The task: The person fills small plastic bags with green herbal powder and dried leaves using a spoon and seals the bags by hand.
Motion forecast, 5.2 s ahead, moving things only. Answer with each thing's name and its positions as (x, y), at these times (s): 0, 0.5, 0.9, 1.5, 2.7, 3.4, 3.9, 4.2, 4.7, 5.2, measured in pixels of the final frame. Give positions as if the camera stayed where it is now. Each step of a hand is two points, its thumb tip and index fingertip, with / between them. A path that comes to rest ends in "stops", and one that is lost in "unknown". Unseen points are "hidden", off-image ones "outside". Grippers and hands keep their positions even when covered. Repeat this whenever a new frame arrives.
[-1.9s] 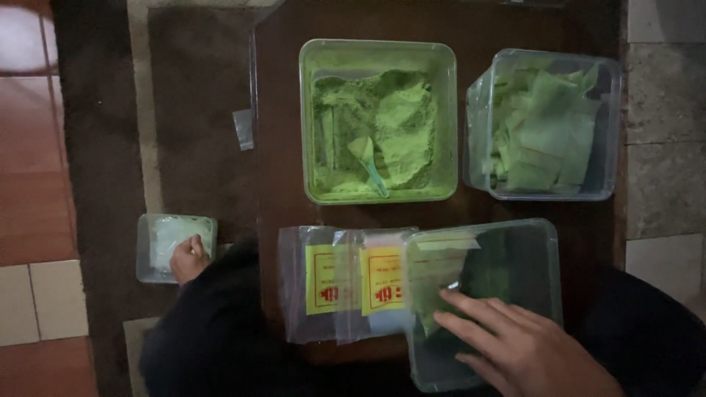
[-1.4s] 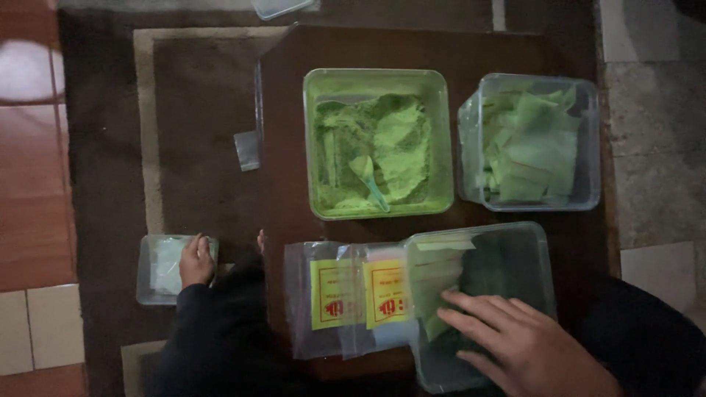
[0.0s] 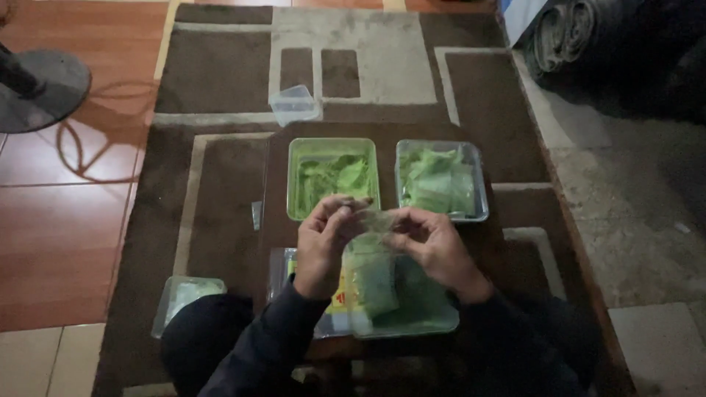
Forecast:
small clear zip bag: (376, 224) (355, 228) (372, 249) (375, 249) (379, 237) (380, 239) (361, 231) (370, 241) (373, 238) (385, 253)
left hand: (349, 208)/(352, 200) (332, 223)/(316, 197) (386, 263)/(381, 221) (384, 264)/(375, 220) (380, 259)/(374, 241) (368, 248)/(369, 242) (370, 251)/(373, 247) (365, 247)/(357, 224) (347, 233)/(346, 223) (389, 270)/(388, 226)
right hand: (378, 240)/(378, 223) (382, 231)/(381, 231) (378, 239)/(379, 237) (394, 236)/(386, 238) (379, 245)/(378, 243) (377, 245)/(375, 242) (377, 246)/(378, 246) (388, 242)/(385, 237) (396, 232)/(398, 235) (395, 249)/(391, 243)

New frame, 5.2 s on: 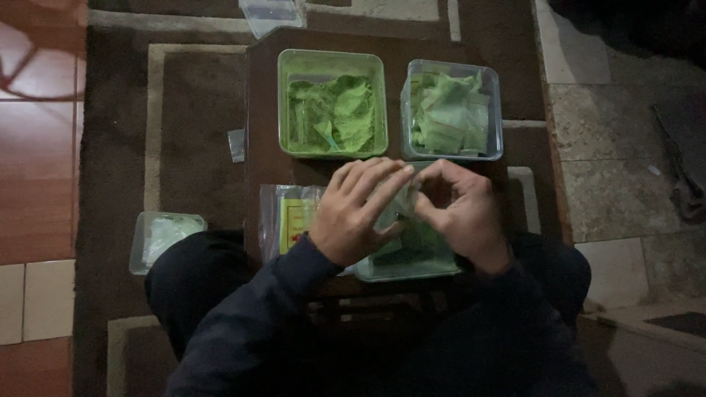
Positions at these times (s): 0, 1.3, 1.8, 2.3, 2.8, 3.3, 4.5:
small clear zip bag: (404, 198) (404, 206) (400, 213) (401, 192) (399, 199) (400, 208) (254, 74)
left hand: (404, 217)/(414, 168) (411, 222)/(414, 188) (413, 226)/(416, 190) (382, 191)/(379, 181) (413, 237)/(402, 169) (407, 224)/(407, 185) (289, 83)/(239, 39)
right hand: (414, 194)/(411, 187) (403, 207)/(405, 191) (413, 202)/(408, 192) (422, 191)/(435, 182) (418, 198)/(423, 184) (407, 197)/(408, 185) (343, 124)/(345, 128)

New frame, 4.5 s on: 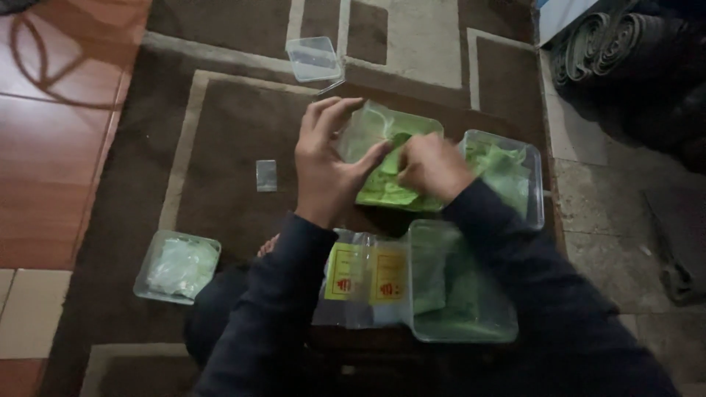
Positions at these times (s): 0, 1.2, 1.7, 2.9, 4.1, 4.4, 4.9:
small clear zip bag: (365, 130) (360, 131) (397, 150) (397, 154) (365, 114) (368, 119) (383, 134)
small teal plastic spoon: hidden hidden (444, 141) (456, 138) hidden hidden (420, 141)
left hand: (395, 143)/(361, 99) (391, 145)/(359, 102) (418, 165)/(399, 123) (419, 171)/(406, 133) (388, 128)/(353, 89) (390, 132)/(359, 93) (404, 150)/(378, 108)
right hand: (404, 178)/(404, 181) (382, 146)/(393, 156) (459, 151)/(457, 144) (488, 142)/(476, 148) (379, 133)/(393, 155) (389, 147)/(396, 158) (432, 150)/(426, 147)

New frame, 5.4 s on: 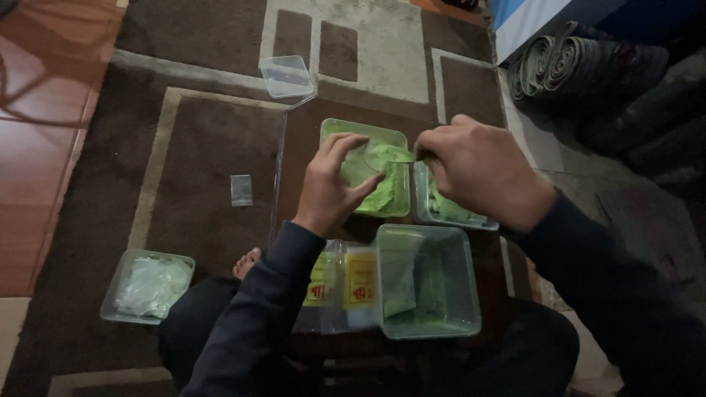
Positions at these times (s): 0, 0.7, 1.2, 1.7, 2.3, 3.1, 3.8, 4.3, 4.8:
small clear zip bag: (362, 162) (347, 139) (325, 126) (347, 153) (411, 213) (435, 255) (438, 265) stops
small teal plastic spoon: (402, 161) (402, 125) (348, 169) (353, 182) stops
left hand: (382, 176)/(366, 139) (366, 153)/(340, 117) (345, 140)/(320, 105) (341, 145)/(349, 118) (406, 218)/(414, 216) (426, 250)/(430, 242) (439, 261)/(440, 262) (436, 260)/(438, 262) (428, 256)/(429, 259)
right hand: (432, 159)/(425, 157) (429, 134)/(415, 133) (357, 171)/(350, 173) (372, 168)/(362, 163) (416, 238)/(416, 226) (433, 258)/(437, 245) (436, 262)/(441, 251) (438, 264)/(444, 262) (443, 264)/(448, 257)

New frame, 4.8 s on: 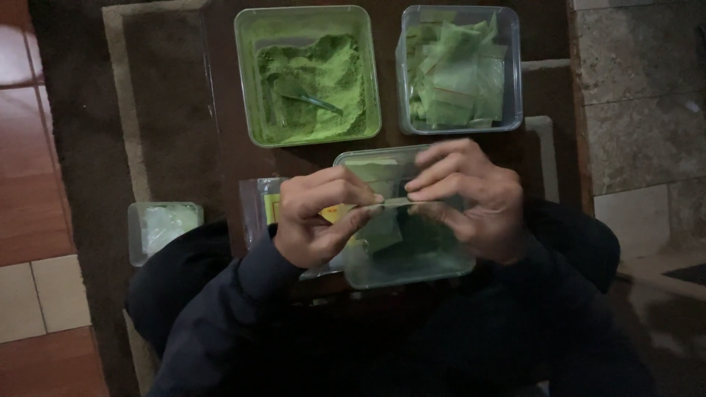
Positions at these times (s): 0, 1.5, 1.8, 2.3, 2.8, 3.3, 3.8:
small clear zip bag: (394, 206) (371, 237) (364, 240) hidden hidden hidden hidden
small green-dusted zip bag: hidden hidden hidden hidden hidden (312, 124) (399, 199)
left hand: (375, 207)/(378, 210) (144, 134)/(141, 99) (22, 158)/(33, 130) (187, 217)/(195, 222) (243, 188)/(249, 198) (283, 129)/(246, 94) (373, 198)/(328, 155)
right hand: (403, 210)/(410, 198) (384, 246)/(367, 230) (387, 256)/(362, 239) (392, 268)/(363, 242) (390, 261)/(362, 236) (425, 211)/(419, 155) (431, 190)/(428, 192)

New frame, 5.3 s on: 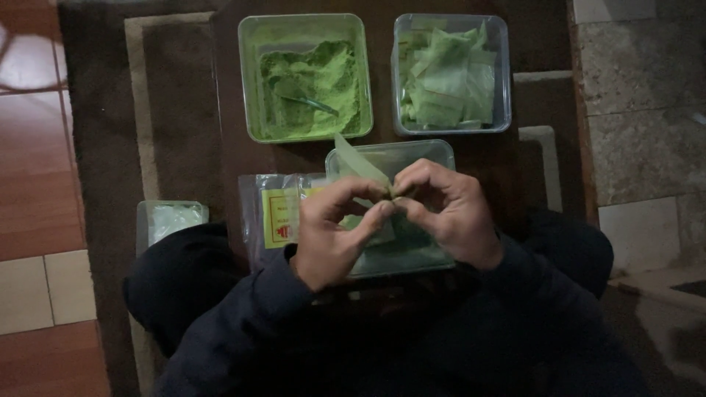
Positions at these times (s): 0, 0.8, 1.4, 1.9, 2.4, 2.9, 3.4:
small green-dusted zip bag: (366, 169) (381, 168) (377, 174) (378, 174) (394, 198) (383, 191) (390, 184)
left hand: (391, 203)/(388, 192) (391, 202)/(395, 204) (391, 203)/(394, 209) (387, 196)/(393, 199) (385, 201)/(391, 184) (391, 208)/(385, 209) (394, 206)/(395, 204)
right hand: (391, 198)/(396, 192) (390, 215)/(400, 199) (402, 205)/(398, 197) (398, 201)/(396, 196) (410, 209)/(400, 196) (401, 198)/(402, 194) (387, 218)/(401, 207)

